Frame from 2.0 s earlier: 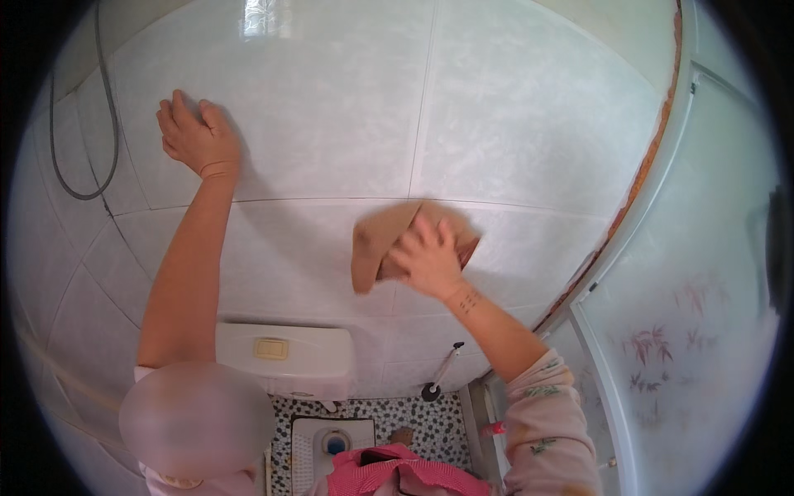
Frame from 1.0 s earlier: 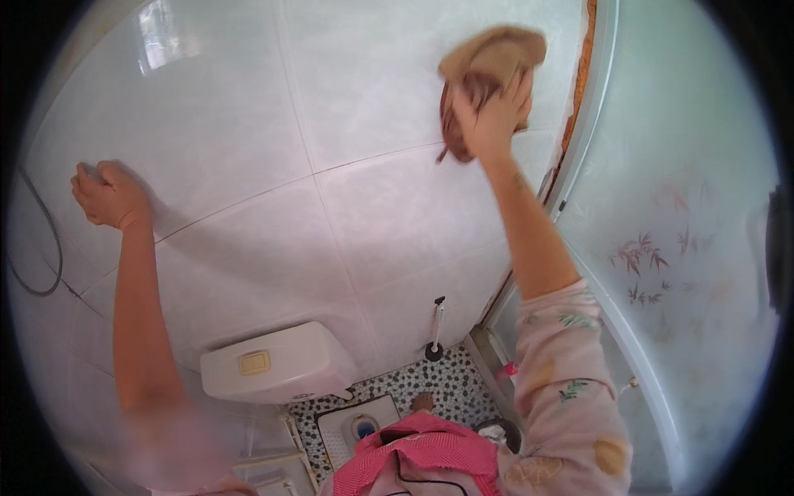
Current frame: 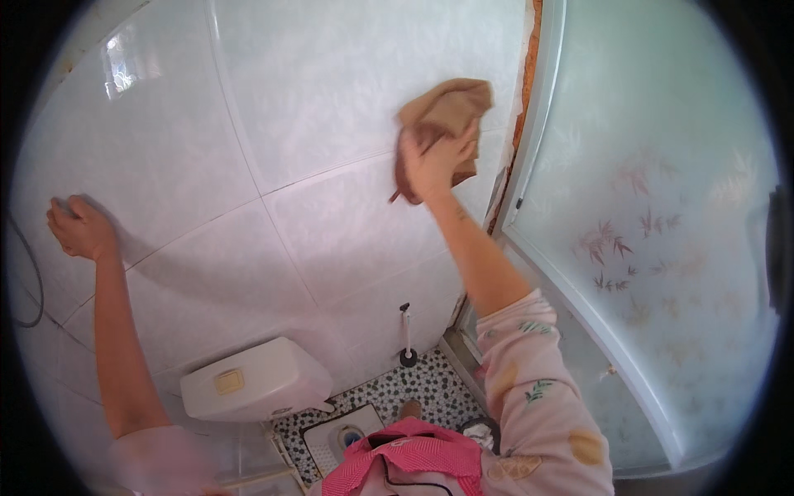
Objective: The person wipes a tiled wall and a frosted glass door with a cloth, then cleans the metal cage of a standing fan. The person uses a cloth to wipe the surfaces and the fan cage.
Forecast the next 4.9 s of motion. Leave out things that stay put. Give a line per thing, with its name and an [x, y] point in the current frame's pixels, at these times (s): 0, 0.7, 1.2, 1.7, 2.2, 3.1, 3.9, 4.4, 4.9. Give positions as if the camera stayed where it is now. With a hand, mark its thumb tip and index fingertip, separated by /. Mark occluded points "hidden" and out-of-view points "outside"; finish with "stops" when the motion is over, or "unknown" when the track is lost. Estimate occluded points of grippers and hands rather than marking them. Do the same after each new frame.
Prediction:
brown cloth: [442, 131] [471, 59] [419, 22] [504, 83] [573, 61] [540, 284] [624, 391] [540, 290] [499, 249]
left hand: [71, 197]/[52, 198] [70, 208]/[55, 204] [230, 200]/[238, 162] [180, 123]/[198, 87] [448, 134]/[483, 105] [590, 341]/[622, 325] [530, 325]/[538, 321] [500, 294]/[503, 295] [473, 303]/[478, 301]
right hand: [400, 134]/[447, 124] [432, 57]/[470, 39] [407, 50]/[406, 15] [497, 96]/[500, 80] [572, 77]/[575, 56] [540, 290]/[534, 272] [615, 402]/[630, 385] [532, 300]/[537, 277] [488, 259]/[492, 238]

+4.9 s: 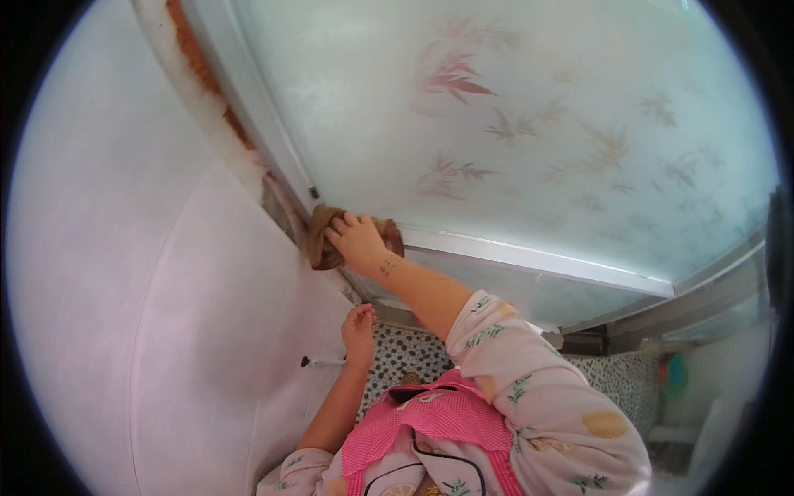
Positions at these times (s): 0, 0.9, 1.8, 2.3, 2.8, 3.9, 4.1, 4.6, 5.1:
brown cloth: [347, 238] [642, 299] [632, 288] [647, 296] [568, 282] [651, 290] [651, 288] [616, 287] [634, 286]
left hand: [368, 313]/[370, 306] [546, 290]/[563, 288] [544, 298]/[563, 292] [707, 446]/[714, 451] unknown
right hand: [344, 258]/[331, 233] [634, 303]/[648, 286] [626, 301]/[640, 284] [643, 300]/[658, 288] [563, 293]/[580, 275] [639, 303]/[654, 287] [638, 302]/[654, 286] [611, 303]/[621, 286] [625, 299]/[641, 282]

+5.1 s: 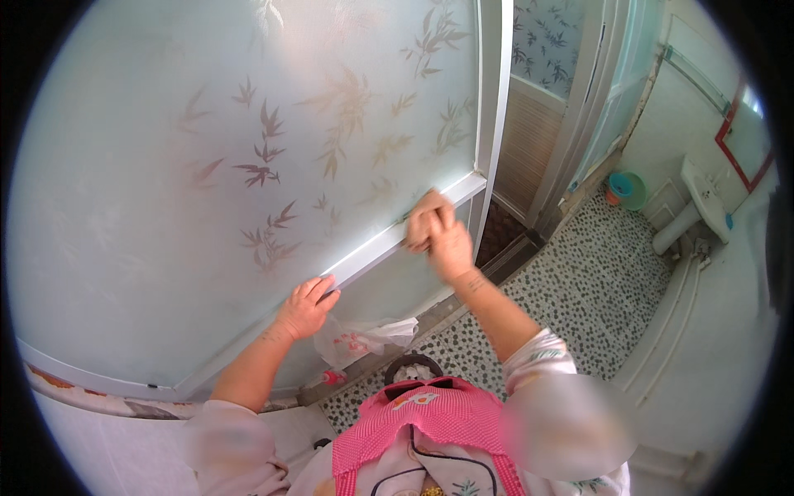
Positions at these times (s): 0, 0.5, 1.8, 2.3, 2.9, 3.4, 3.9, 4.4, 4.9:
brown cloth: [428, 221] [420, 236] [420, 232] [338, 309] [336, 384] [239, 342] [283, 318] [280, 320] [386, 242]
left hand: [321, 307]/[337, 294] [320, 309]/[336, 291] [330, 307]/[337, 283] [346, 332]/[343, 312] [325, 383]/[332, 369] [265, 345]/[252, 340] [303, 316]/[282, 307] [294, 312]/[275, 310] [413, 252]/[399, 238]
right hand: [434, 241]/[430, 212] [429, 253]/[421, 230] [425, 256]/[419, 221] [343, 327]/[340, 289] [352, 409]/[346, 372] [511, 171]/[515, 144] [485, 93]/[492, 91] [490, 83]/[497, 75] [471, 87]/[468, 73]

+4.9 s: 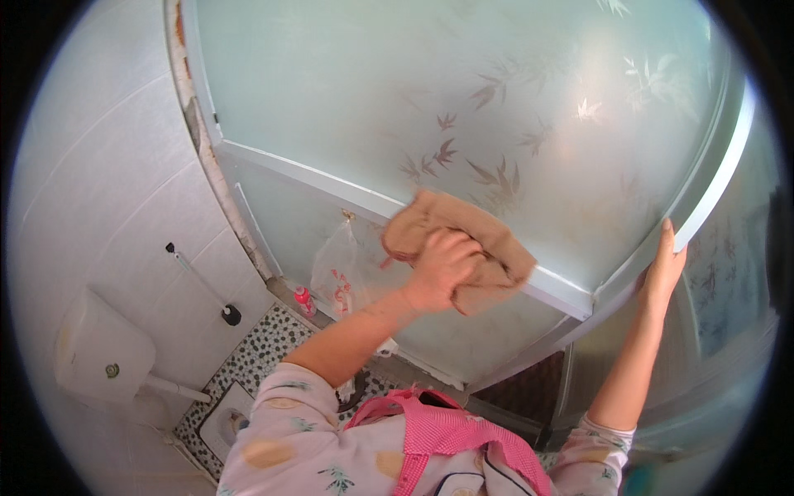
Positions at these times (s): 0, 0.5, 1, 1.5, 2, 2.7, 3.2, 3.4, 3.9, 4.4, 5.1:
brown cloth: [462, 249] [328, 186] [472, 254] [385, 214] [484, 264] [602, 215] [688, 221] [726, 117] hidden [675, 214] [697, 199]
left hand: [468, 288]/[474, 260] [340, 181]/[341, 182] [497, 265]/[498, 252] [398, 232]/[388, 204] [488, 287]/[489, 265] [561, 181]/[586, 156] [675, 252]/[673, 177] [711, 144]/[718, 95] unknown
right hand: [669, 219]/[675, 216] [659, 226]/[663, 221] [648, 221]/[665, 207] [646, 220]/[668, 205] [645, 216]/[667, 202] [671, 232]/[670, 207] [627, 259]/[617, 234] [604, 273]/[594, 256] [590, 268]/[580, 250] [605, 271]/[583, 254] [606, 259]/[575, 247]

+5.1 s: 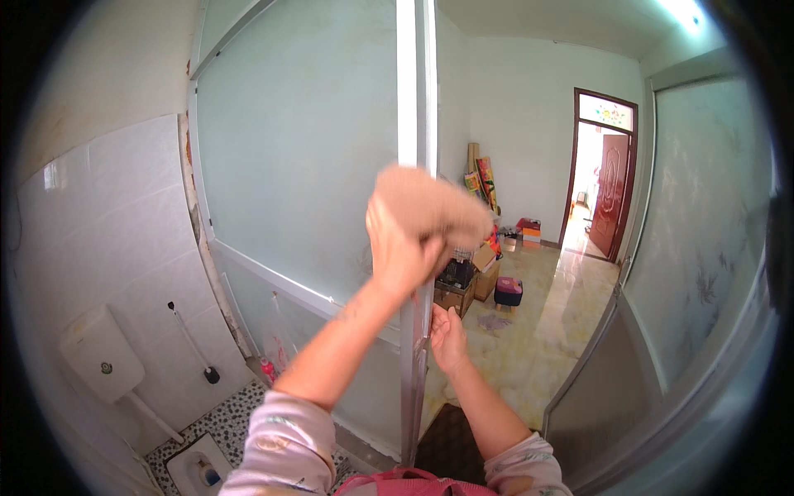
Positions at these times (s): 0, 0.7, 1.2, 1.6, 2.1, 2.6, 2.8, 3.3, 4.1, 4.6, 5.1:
brown cloth: [433, 211] [414, 33] [423, 266] [359, 377] [407, 417] [411, 414] [398, 432] [530, 483] outside hidden [699, 421]
left hand: [433, 230]/[432, 200] outside [425, 283]/[413, 244] [370, 395]/[371, 378] [411, 424]/[415, 406] [412, 423]/[416, 414] [399, 433]/[402, 420] [521, 494]/[540, 483] [668, 466]/[676, 456] [707, 412]/[709, 381] [702, 411]/[711, 384]
right hand: [451, 306]/[426, 302] [442, 310]/[420, 302] [449, 301]/[434, 295] [452, 303]/[436, 299] [448, 302]/[434, 298] [445, 306]/[432, 303] [448, 325]/[438, 320] [535, 495]/[557, 476] outside unknown

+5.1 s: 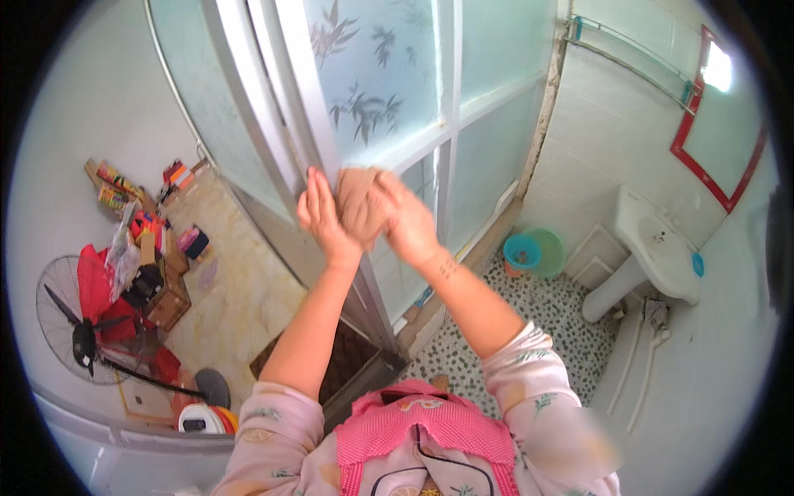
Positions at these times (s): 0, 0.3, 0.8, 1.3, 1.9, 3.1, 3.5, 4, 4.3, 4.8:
brown cloth: [365, 205] [408, 154] [406, 167] [438, 290] [235, 283] [136, 246] [87, 252] [84, 263] [49, 276] [75, 270]
left hand: [353, 196]/[325, 172] [339, 221]/[331, 192] [312, 294]/[314, 282] [248, 315]/[250, 308] [206, 308]/[215, 303] [108, 271]/[100, 269] [108, 271]/[91, 265] [102, 270]/[94, 284] [104, 275]/[94, 283] [88, 275]/[86, 280]
right hand: [389, 213]/[373, 186] [429, 168]/[416, 144] [426, 184]/[410, 154] [428, 285]/[438, 274] [239, 263]/[229, 275] [138, 239]/[136, 245] [94, 257]/[81, 258] [87, 262]/[83, 262] [54, 279]/[50, 279] [78, 273]/[75, 267]

